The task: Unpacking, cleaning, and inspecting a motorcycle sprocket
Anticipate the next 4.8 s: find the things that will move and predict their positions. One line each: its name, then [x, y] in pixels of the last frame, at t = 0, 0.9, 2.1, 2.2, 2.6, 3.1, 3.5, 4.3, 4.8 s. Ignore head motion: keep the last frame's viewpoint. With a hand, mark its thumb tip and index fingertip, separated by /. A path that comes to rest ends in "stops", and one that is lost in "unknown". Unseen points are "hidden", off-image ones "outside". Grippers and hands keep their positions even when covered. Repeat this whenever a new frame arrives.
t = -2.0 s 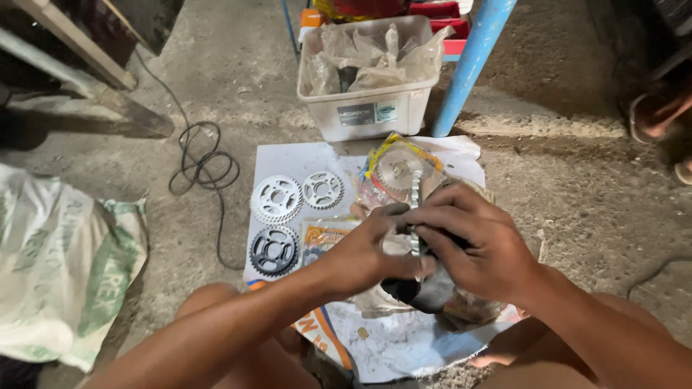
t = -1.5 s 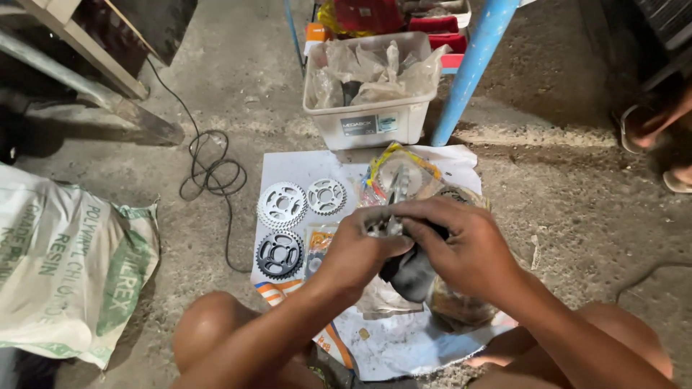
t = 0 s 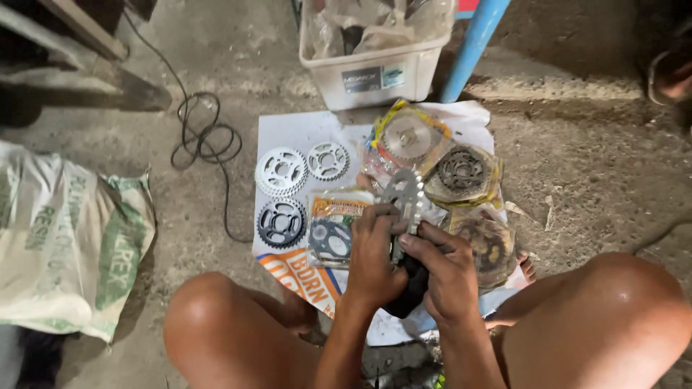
silver metal sprocket: [402, 210] [411, 249] [387, 256] [384, 255] [386, 255] [393, 249] [384, 246] [388, 258] [385, 258]
black cleaning rag: [409, 287] [416, 305] [401, 321] [401, 322] [403, 318] [409, 305] [412, 314] [405, 330] [409, 314]
left hand: [409, 245]/[404, 226] [402, 251]/[406, 230] [379, 241]/[374, 216] [375, 241]/[368, 215] [384, 245]/[368, 213] [389, 245]/[378, 217] [385, 245]/[375, 217] [384, 251]/[376, 218] [382, 252]/[371, 216]
right hand: [412, 244]/[407, 229] [418, 274]/[406, 252] [408, 275]/[407, 260] [405, 274]/[402, 256] [404, 281]/[399, 270] [423, 271]/[407, 249] [419, 263]/[411, 249] [402, 287]/[399, 263] [417, 274]/[402, 257]

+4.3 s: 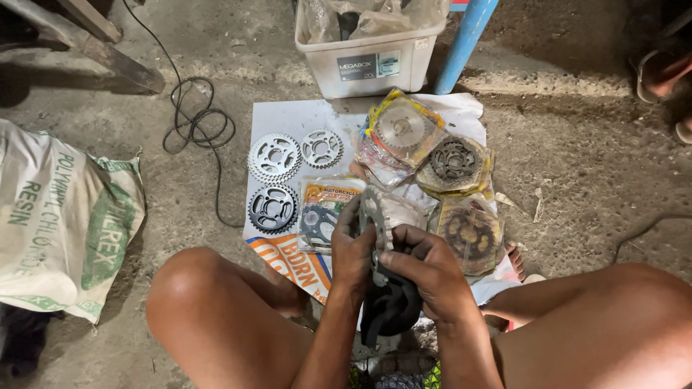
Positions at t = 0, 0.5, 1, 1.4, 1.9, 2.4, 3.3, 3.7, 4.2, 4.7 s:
silver metal sprocket: [376, 234] [373, 234] [382, 228] [374, 229] [368, 229] [363, 224] [361, 227] stops
black cleaning rag: [390, 303] [395, 288] [391, 276] [386, 280] [388, 276] [380, 276] [388, 271] [392, 275] [382, 281] [384, 287]
left hand: [373, 228]/[365, 196] [370, 229]/[361, 195] [376, 229]/[364, 196] [372, 227]/[356, 197] [371, 223]/[345, 191] [361, 225]/[341, 191] [357, 223]/[347, 200] [357, 223]/[346, 200] [361, 226]/[349, 203] [362, 228]/[350, 200]
right hand: [389, 261]/[387, 238] [404, 248]/[390, 232] [397, 238]/[411, 216] [388, 229]/[398, 233] [394, 249]/[384, 237] [399, 244]/[384, 231] [396, 247]/[387, 238] [396, 237]/[396, 230] [382, 255]/[376, 230] [385, 258]/[384, 256]

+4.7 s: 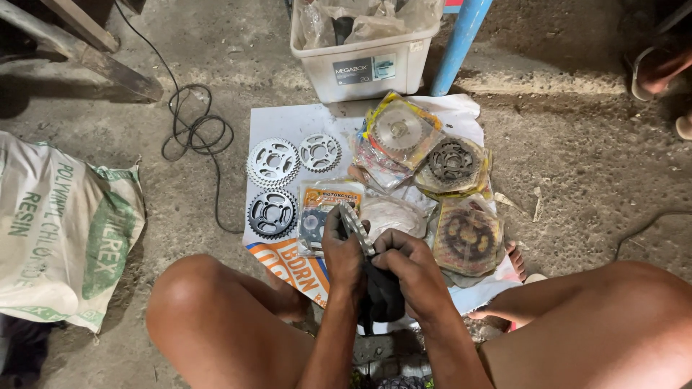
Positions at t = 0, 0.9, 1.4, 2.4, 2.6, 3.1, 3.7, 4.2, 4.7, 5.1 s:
silver metal sprocket: [357, 234] [358, 235] [360, 236] [359, 248] [363, 248] [360, 242] [354, 236] [357, 245] stops
black cleaning rag: [382, 292] [381, 288] [383, 294] [389, 288] [390, 279] [380, 277] [373, 270] [379, 282] stops
right hand: [382, 262]/[381, 260] [382, 264]/[371, 245] [385, 263]/[383, 259] [396, 253]/[394, 245] [393, 250]/[397, 242] [371, 253]/[376, 246] [363, 261]/[361, 243] [368, 250]/[367, 236] [367, 252]/[369, 241] [368, 257]/[369, 246]

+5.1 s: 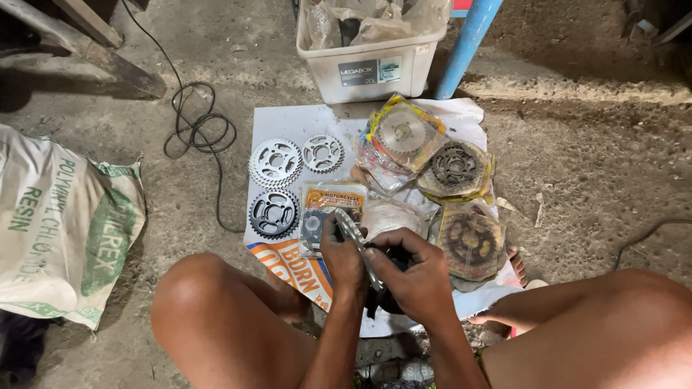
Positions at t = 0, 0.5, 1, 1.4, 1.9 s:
black cleaning rag: [386, 285] [382, 287] [383, 299] [381, 297] [387, 282]
right hand: [372, 260]/[374, 249] [372, 262]/[369, 246] [380, 277]/[369, 249] [378, 262]/[368, 256] [391, 255]/[389, 235]

